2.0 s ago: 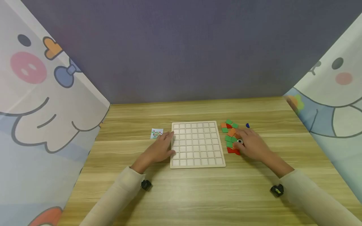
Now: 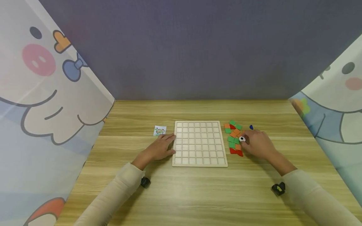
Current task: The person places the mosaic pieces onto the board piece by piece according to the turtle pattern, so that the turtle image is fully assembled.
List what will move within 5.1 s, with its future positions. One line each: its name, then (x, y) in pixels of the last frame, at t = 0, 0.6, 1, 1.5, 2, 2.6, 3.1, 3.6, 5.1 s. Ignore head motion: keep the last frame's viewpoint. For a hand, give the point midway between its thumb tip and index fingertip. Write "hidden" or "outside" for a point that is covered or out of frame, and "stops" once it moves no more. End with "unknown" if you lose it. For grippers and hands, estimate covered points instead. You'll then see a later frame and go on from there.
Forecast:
white square tile with black eye dot: (242, 139) (231, 133) (220, 129) (206, 128) (191, 127) (181, 128) (179, 129) stops
right hand: (246, 142) (233, 136) (220, 131) (205, 130) (190, 129) (180, 130) (179, 131) (179, 131) (206, 124)

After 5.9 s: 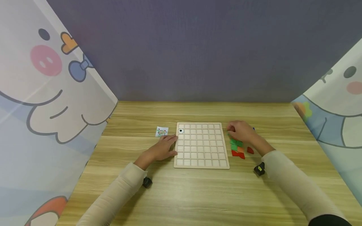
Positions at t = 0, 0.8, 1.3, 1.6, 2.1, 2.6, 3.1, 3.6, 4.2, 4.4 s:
green square tile: (229, 133) (229, 133) (230, 132) (230, 132) (226, 130) (215, 129) (201, 131) (189, 134) (182, 136) (181, 136)
right hand: (229, 132) (232, 134) (233, 134) (233, 135) (230, 130) (217, 128) (203, 130) (191, 134) (182, 136) (181, 136)

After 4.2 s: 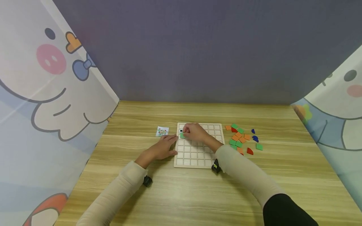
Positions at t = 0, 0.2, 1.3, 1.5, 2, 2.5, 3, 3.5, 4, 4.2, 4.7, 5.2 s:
red quarter-circle tile: (234, 130) (234, 130) (234, 130) (234, 130) (234, 130) (234, 130) (234, 130) (234, 130) (234, 130) (234, 129) (231, 128) (221, 128)
right hand: (182, 136) (182, 136) (183, 136) (188, 134) (208, 129) (226, 129) (234, 130) (234, 131) (234, 131) (235, 132) (232, 130) (222, 128)

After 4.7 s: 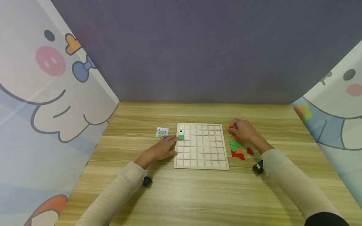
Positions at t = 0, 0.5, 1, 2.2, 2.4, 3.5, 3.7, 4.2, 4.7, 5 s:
red quarter-circle tile: (231, 128) (221, 128) (209, 129) (189, 132) stops
right hand: (232, 130) (222, 128) (209, 128) (187, 130) (186, 131) (187, 132) (187, 132) (189, 132) (189, 132) (193, 131)

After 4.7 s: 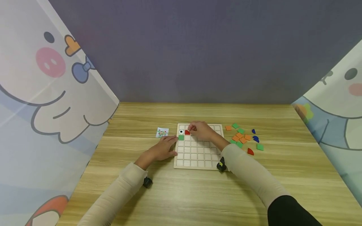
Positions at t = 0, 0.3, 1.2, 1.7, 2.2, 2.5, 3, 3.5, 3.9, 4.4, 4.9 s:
green square tile: (234, 149) (234, 149) (234, 149) (234, 149) (234, 149) (233, 148) (234, 148) (229, 145) (220, 141) (205, 137) (194, 136)
right hand: (188, 132) (193, 132) (221, 139) (232, 147) (236, 151) (236, 151) (236, 151) (232, 146) (222, 140) (207, 136) (195, 136)

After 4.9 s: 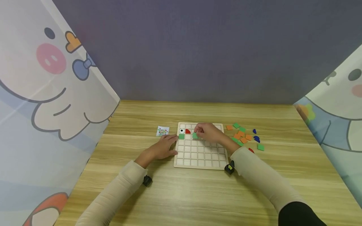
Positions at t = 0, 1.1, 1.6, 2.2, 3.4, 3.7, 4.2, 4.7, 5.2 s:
green square tile: (195, 136) (187, 137) stops
green square tile: hidden (240, 144) (240, 144) (240, 144) (240, 144) (240, 145) (238, 145) (230, 142) (215, 140)
right hand: (196, 135) (189, 136) (198, 136) (220, 139) (244, 147) (243, 147) (242, 147) (234, 142) (217, 140)

